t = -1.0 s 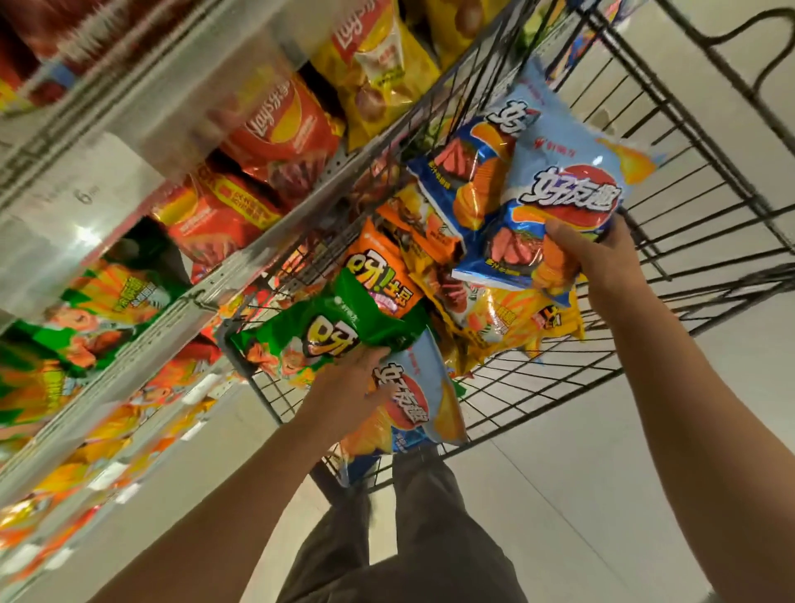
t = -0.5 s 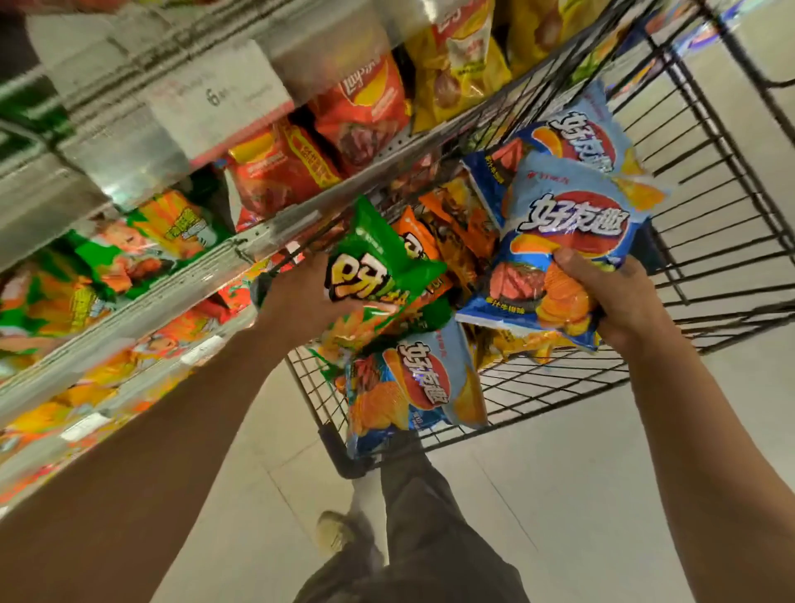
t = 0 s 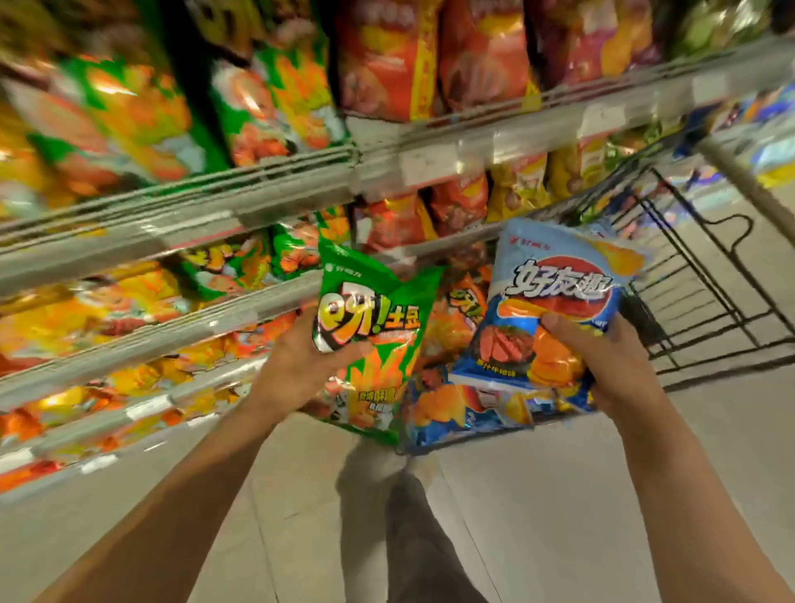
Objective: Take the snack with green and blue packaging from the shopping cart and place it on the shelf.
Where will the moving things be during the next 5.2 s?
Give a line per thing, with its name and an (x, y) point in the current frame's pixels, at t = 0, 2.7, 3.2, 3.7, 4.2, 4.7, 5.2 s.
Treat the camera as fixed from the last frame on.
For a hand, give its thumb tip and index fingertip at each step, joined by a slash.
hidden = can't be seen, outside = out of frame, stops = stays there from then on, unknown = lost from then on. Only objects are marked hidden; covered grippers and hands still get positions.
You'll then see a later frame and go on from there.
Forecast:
green potato stick snack bag: (368, 342) outside stops
blue potato chip bag: (550, 311) (135, 47) outside hidden outside outside outside
left hand: (368, 346)/(355, 317) outside unknown
right hand: (547, 322)/(553, 292) outside unknown

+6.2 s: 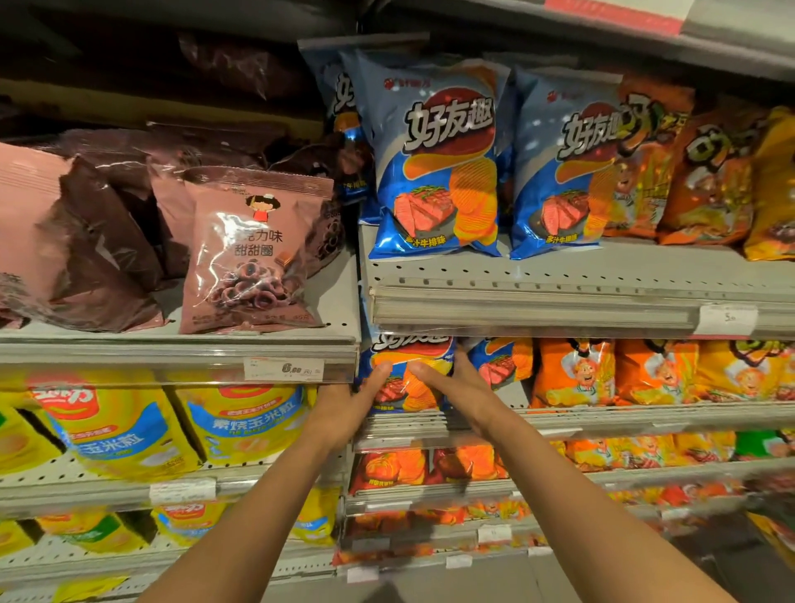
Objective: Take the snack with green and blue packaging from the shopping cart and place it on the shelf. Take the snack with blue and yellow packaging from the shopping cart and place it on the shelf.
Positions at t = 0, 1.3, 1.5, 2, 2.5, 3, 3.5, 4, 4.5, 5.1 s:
left hand: (389, 364)/(374, 361) (613, 451)/(581, 395) (767, 499)/(746, 443) outside outside outside outside outside outside outside
right hand: (408, 364)/(431, 340) (633, 424)/(631, 383) outside outside outside outside outside outside outside outside

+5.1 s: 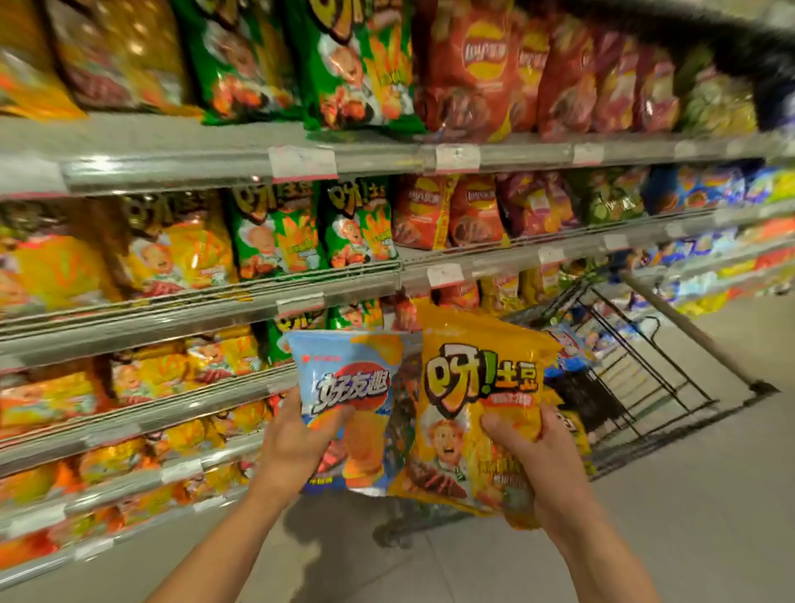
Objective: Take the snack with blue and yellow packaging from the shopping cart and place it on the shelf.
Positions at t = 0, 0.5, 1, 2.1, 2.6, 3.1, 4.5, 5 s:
blue potato chip bag: (352, 410) (199, 486) outside outside outside outside outside outside
yellow potato stick snack bag: (478, 414) (392, 447) (98, 412) (128, 78) (178, 110) (125, 65) hidden hidden
left hand: (347, 415)/(333, 400) (212, 480)/(184, 458) outside outside unknown
right hand: (481, 425)/(495, 396) (396, 475)/(410, 426) outside/(74, 388) (73, 7)/(89, 17) (136, 51)/(168, 86) outside outside outside

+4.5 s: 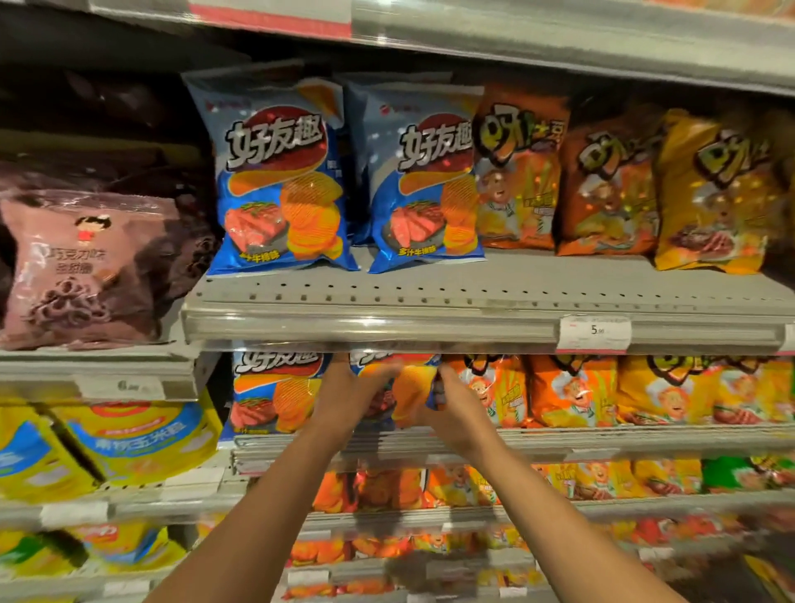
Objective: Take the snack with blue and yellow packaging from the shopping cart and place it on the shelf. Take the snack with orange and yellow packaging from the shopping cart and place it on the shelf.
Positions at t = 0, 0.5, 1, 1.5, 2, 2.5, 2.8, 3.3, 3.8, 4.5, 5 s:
blue potato chip bag: (395, 383) (392, 384) (379, 386) (395, 388) stops
left hand: (403, 362)/(374, 367) (401, 401)/(353, 365) (402, 476)/(386, 406) (488, 491)/(472, 434) outside outside outside outside outside outside outside
right hand: (415, 413)/(425, 387) (405, 400)/(433, 383) (384, 386)/(397, 365) (515, 436)/(540, 371) outside outside outside outside outside outside outside

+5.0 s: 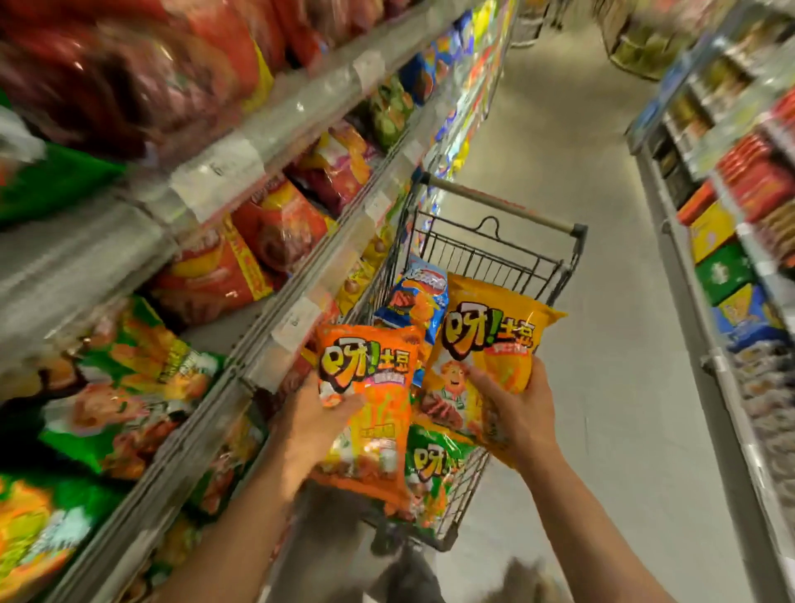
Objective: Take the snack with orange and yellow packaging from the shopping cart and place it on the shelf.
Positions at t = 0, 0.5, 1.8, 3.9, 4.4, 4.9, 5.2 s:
orange potato stick snack bag: (365, 410) (396, 380) outside hidden hidden hidden hidden
yellow potato stick snack bag: (484, 363) (503, 329) outside hidden hidden hidden hidden
left hand: (364, 395)/(348, 370) (397, 368)/(380, 340) outside unknown
right hand: (470, 371)/(499, 352) (506, 342)/(521, 311) outside unknown

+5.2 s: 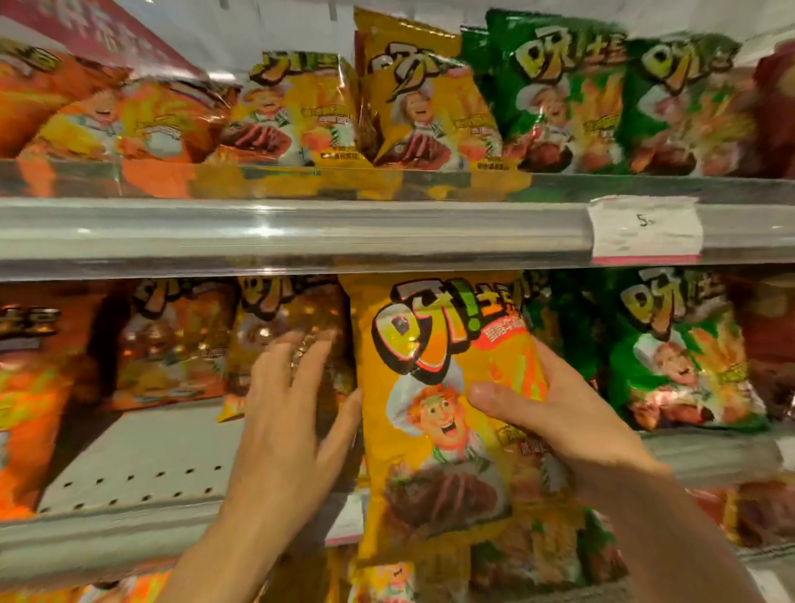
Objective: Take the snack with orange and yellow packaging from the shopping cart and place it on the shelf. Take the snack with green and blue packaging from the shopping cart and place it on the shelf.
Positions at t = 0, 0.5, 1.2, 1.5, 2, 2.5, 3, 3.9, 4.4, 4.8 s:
yellow potato stick snack bag: (457, 413) (288, 385) (252, 370) stops
left hand: (353, 391)/(331, 340) (261, 372)/(251, 338) (252, 393)/(235, 363) (331, 460)/(302, 378) outside outside outside outside outside outside
right hand: (472, 402)/(471, 341) (281, 357)/(345, 283) (269, 433)/(288, 332) (350, 492)/(381, 399) outside outside outside outside outside outside

